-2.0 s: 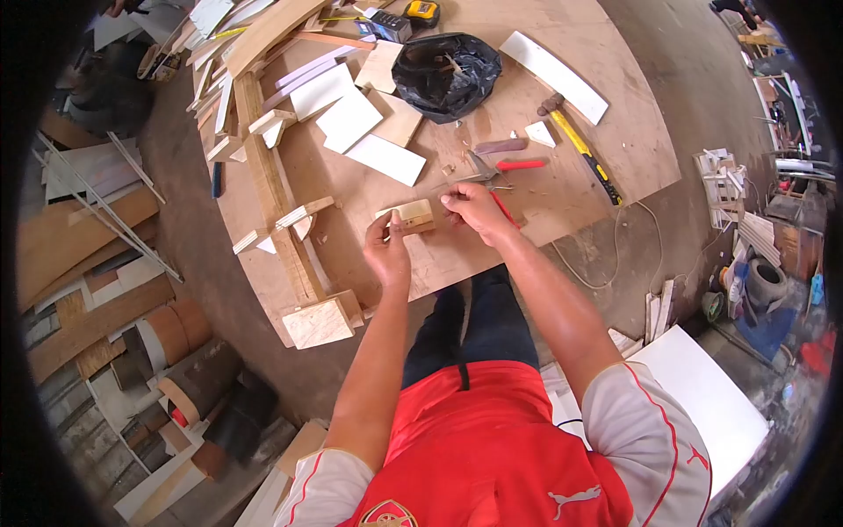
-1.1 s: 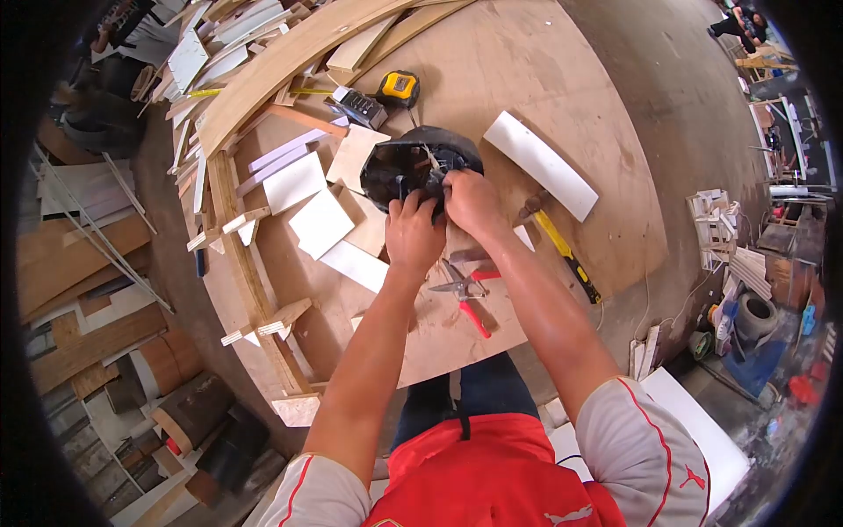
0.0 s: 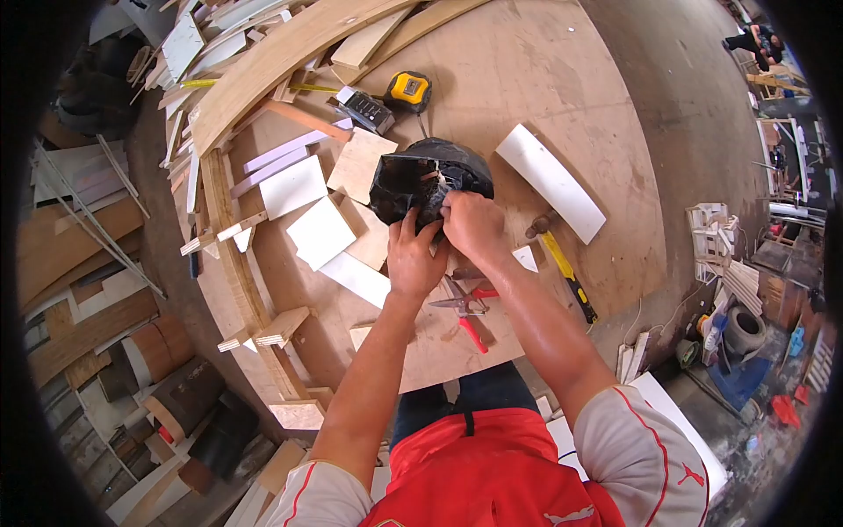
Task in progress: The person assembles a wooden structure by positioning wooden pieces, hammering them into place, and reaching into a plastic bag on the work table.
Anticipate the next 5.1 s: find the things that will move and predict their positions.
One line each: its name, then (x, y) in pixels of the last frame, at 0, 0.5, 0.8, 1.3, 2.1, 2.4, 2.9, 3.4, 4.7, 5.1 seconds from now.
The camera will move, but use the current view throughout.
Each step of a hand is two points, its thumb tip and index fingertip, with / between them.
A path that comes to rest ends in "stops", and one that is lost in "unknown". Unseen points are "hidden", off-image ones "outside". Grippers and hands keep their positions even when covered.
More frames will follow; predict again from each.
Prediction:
small wooden block assembly: (364, 335) (364, 335) (364, 335) (385, 349) (384, 334) stops
yellow-handled hammer: (561, 262) (561, 262) (561, 262) (561, 262) (561, 262) (561, 262) (561, 262) (561, 262) (433, 380) (434, 383)
small metal nail: hidden hidden hidden (418, 344) (395, 353) (395, 352) (393, 355) (396, 354) hidden hidden
left hand: (445, 240)/(440, 221) (437, 232)/(429, 222) (419, 239)/(412, 233) (389, 363)/(380, 348) (397, 354)/(391, 345) stops
right hand: (447, 208)/(453, 209) (453, 197)/(454, 197) (452, 200)/(457, 198) (414, 344)/(416, 341) (402, 349)/(401, 347) (404, 347)/(402, 346) (405, 348)/(399, 350) (403, 356)/(407, 349) (449, 407)/(442, 392) (449, 410)/(442, 395)

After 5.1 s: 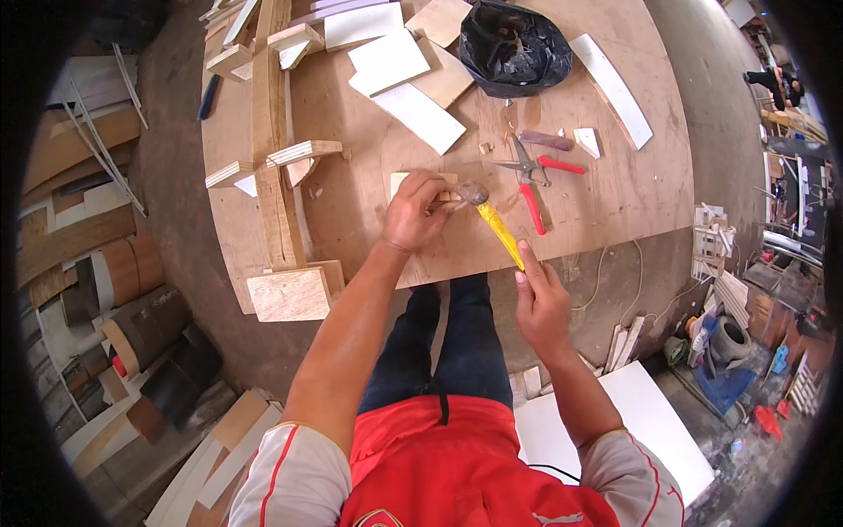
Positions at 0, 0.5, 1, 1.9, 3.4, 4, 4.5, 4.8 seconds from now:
small wooden block assembly: (433, 188) (433, 188) (434, 188) (434, 188) (463, 225) (446, 338) (342, 476) (343, 458)
yellow-handled hammer: (503, 236) (494, 236) (499, 237) (496, 236) (567, 153) (573, 165) stops
left hand: (454, 207)/(448, 190) (450, 208)/(447, 191) (450, 207)/(448, 189) (449, 207)/(448, 187) (446, 208)/(443, 193) (400, 349)/(376, 317) (279, 452)/(286, 422) (299, 436)/(320, 432)
right hand: (520, 275)/(522, 241) (514, 274)/(513, 243) (515, 276)/(517, 244) (517, 275)/(515, 242) (577, 185)/(590, 161) (468, 402)/(494, 306) outside/(401, 494) (368, 499)/(366, 486)

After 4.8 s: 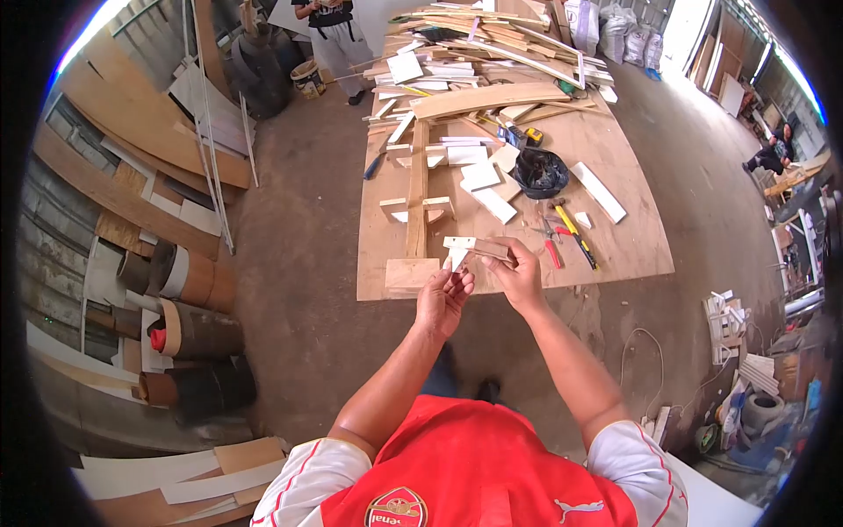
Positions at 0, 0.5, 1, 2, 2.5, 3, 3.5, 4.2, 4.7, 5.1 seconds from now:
small wooden block assembly: (474, 250) (420, 216) (424, 196) (411, 168) (416, 175) (415, 174) (415, 168) (401, 135) (387, 130) (383, 130)
left hand: (443, 266)/(454, 268) (395, 239)/(409, 245) (391, 226)/(391, 223) (409, 180)/(412, 169) (407, 181)/(412, 176) (404, 180)/(412, 174) (415, 157)/(420, 163) (392, 124)/(414, 139) (372, 120)/(402, 128) (360, 118)/(399, 122)
right hand: (484, 259)/(488, 242) (429, 220)/(434, 210) (431, 198)/(437, 190) (415, 165)/(419, 159) (409, 184)/(418, 187) (411, 186)/(418, 188) (413, 185)/(419, 184) (394, 147)/(403, 146) (382, 139)/(391, 136) (383, 146)/(393, 141)

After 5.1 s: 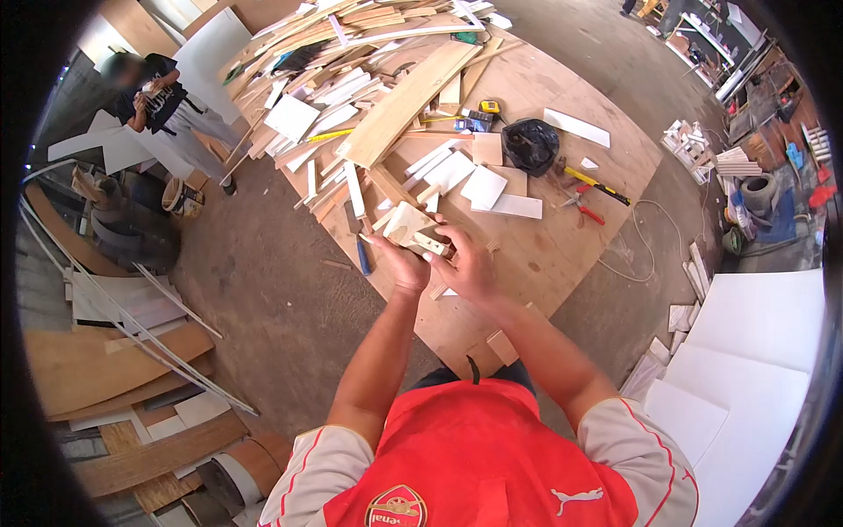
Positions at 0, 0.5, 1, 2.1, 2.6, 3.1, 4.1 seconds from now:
small wooden block assembly: (414, 231) (466, 230) (437, 225) stops
left hand: (367, 234)/(417, 204) (393, 219)/(420, 200) (420, 218)/(419, 223) (427, 226)/(425, 233) (427, 226)/(425, 232) (430, 221)/(428, 227) (438, 214)/(436, 227)
right hand: (434, 252)/(441, 237) (455, 241)/(460, 229) (442, 244)/(451, 238) (441, 249)/(449, 245) stops

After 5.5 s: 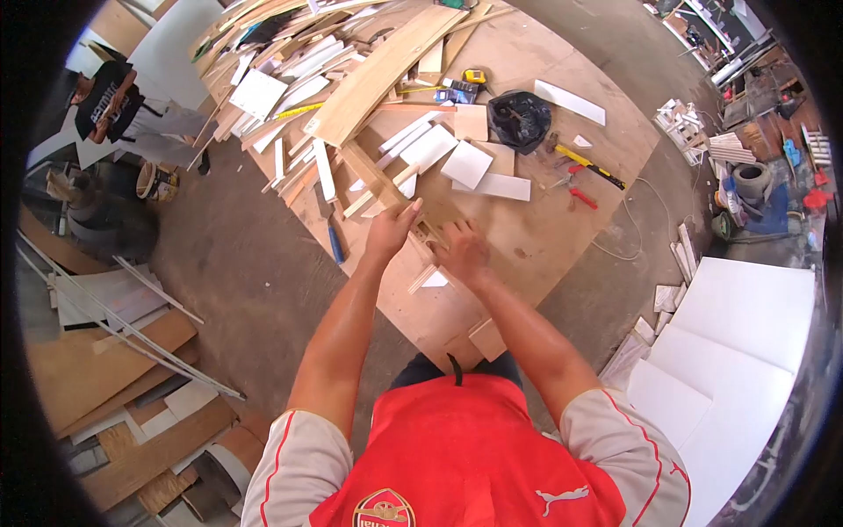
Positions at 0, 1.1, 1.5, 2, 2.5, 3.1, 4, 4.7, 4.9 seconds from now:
small wooden block assembly: (419, 215) (533, 192) (531, 195) (526, 198) (525, 200) (526, 200) (528, 205) stops
small metal nail: hidden hidden hidden hidden hidden hidden (558, 215) (537, 226) (538, 230)
left hand: (419, 204)/(412, 213) (539, 191)/(527, 185) (538, 196)/(526, 187) (531, 204)/(522, 190) (530, 206)/(521, 192) (530, 204)/(522, 190) (533, 200)/(521, 194) stops
right hand: (435, 245)/(444, 230) (511, 115)/(512, 112) (523, 117)/(523, 115) (519, 116)/(520, 116) (529, 106)/(529, 111) (529, 105)/(530, 114) (555, 217)/(555, 210) (544, 221)/(543, 215) (543, 226)/(541, 219)

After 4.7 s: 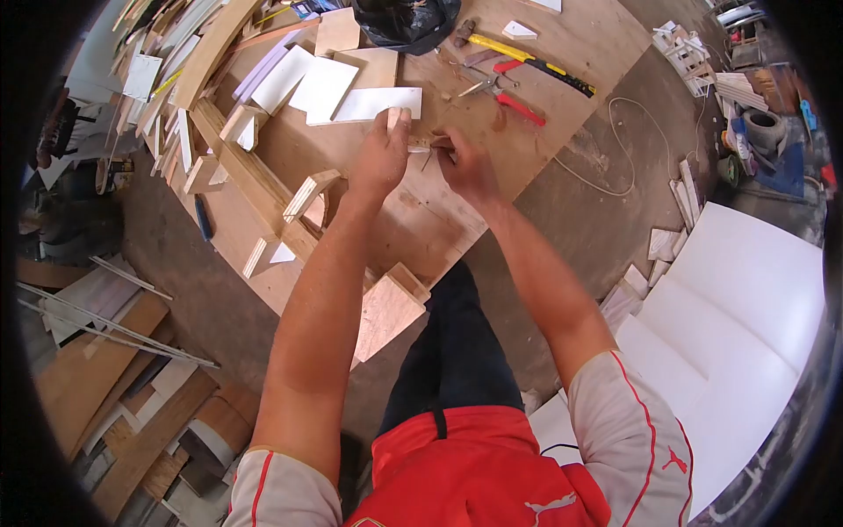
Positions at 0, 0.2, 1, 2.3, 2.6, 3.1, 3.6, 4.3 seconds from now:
small metal nail: (428, 158) (429, 164) (434, 141) (431, 140) (436, 140) (424, 133) (424, 141) (426, 141)
right hand: (441, 149)/(438, 139) (439, 157)/(434, 147) (433, 136)/(432, 140) (435, 132)/(432, 139) (441, 135)/(442, 131) (432, 139)/(427, 130) stops

